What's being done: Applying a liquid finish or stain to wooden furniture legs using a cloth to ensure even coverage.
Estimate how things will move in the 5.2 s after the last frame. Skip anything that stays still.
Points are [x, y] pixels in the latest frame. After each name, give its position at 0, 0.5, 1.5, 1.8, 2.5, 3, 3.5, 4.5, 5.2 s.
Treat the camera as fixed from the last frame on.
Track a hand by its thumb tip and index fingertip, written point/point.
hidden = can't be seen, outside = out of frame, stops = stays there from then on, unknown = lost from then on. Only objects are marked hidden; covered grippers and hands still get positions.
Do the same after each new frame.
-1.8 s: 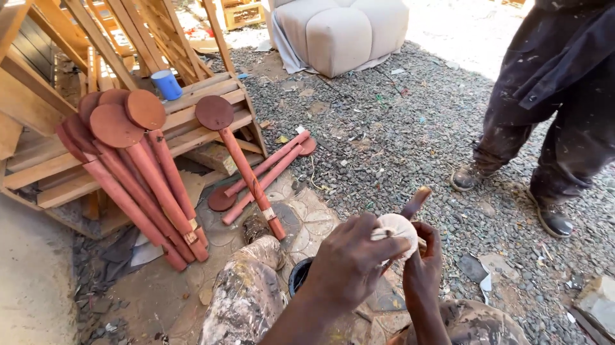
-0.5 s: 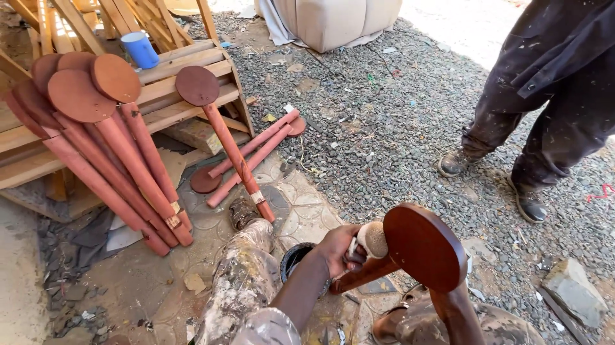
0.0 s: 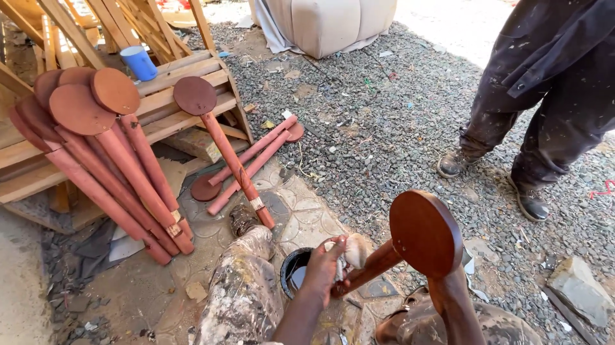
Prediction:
glossy brown wooden leg with round disc: hidden [416, 240] [405, 237] [396, 241] [399, 239] [406, 241] [403, 241] [417, 253] [419, 232]
white balled-up cloth: [350, 252] [371, 257] [382, 271] [354, 234] [363, 214] [347, 232] [340, 275] [374, 266] [414, 211]
left hand: [343, 240]/[349, 237] [369, 247]/[369, 247] [378, 267]/[377, 261] [352, 229]/[355, 224] [355, 213]/[357, 208] [355, 247]/[354, 241] [361, 268]/[355, 258] [378, 272]/[370, 252] [420, 212]/[412, 205]

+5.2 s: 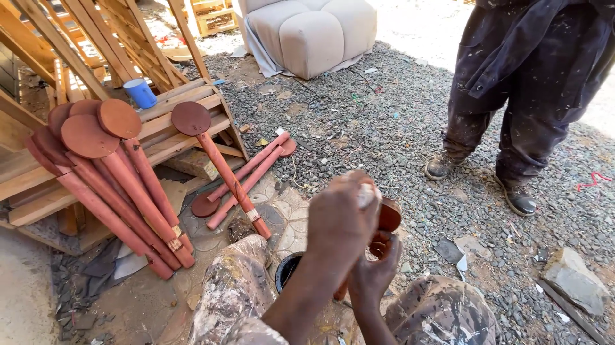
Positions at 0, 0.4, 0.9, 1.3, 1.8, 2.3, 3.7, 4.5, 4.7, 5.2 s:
glossy brown wooden leg with round disc: [384, 220] [322, 233] [346, 230] [352, 235] [356, 241] [354, 239] [361, 250] stops
white balled-up cloth: [365, 194] [405, 236] [325, 193] [307, 217] [311, 268] [311, 226] [314, 242] [314, 243] [303, 238] [307, 237]
left hand: [369, 193]/[364, 189] [414, 257]/[409, 253] [322, 189]/[319, 179] [301, 215]/[302, 211] [312, 259]/[314, 259] [302, 221]/[308, 221] [308, 234]/[312, 236] [307, 237]/[311, 238] [303, 237]/[301, 228] [301, 233]/[303, 229]
right hand: [354, 242]/[372, 237] [347, 233]/[361, 227] [350, 230]/[359, 231] [357, 233]/[369, 235] [365, 237]/[373, 237] [363, 238]/[372, 239] [389, 243]/[379, 237] [391, 240]/[381, 233] [389, 240]/[379, 233] [386, 238]/[375, 232]

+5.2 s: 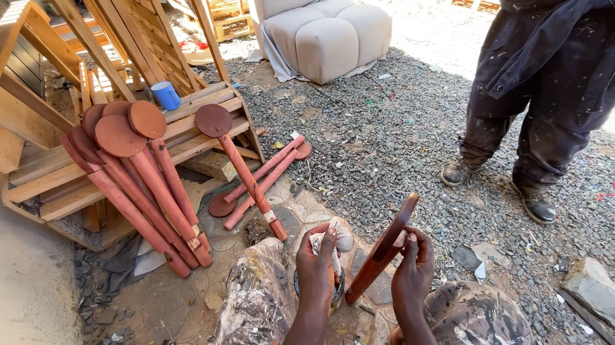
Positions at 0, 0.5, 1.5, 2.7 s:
glossy brown wooden leg with round disc: [384, 247] [384, 245] [394, 242] [398, 246]
white balled-up cloth: [336, 236] [340, 238] [362, 254] [350, 254]
left hand: [331, 232]/[331, 229] [334, 233]/[336, 230] [365, 252]/[357, 238] [364, 260]/[348, 234]
right hand: [414, 238]/[402, 231] [394, 238]/[402, 231] [427, 229]/[414, 218] [425, 231]/[412, 219]

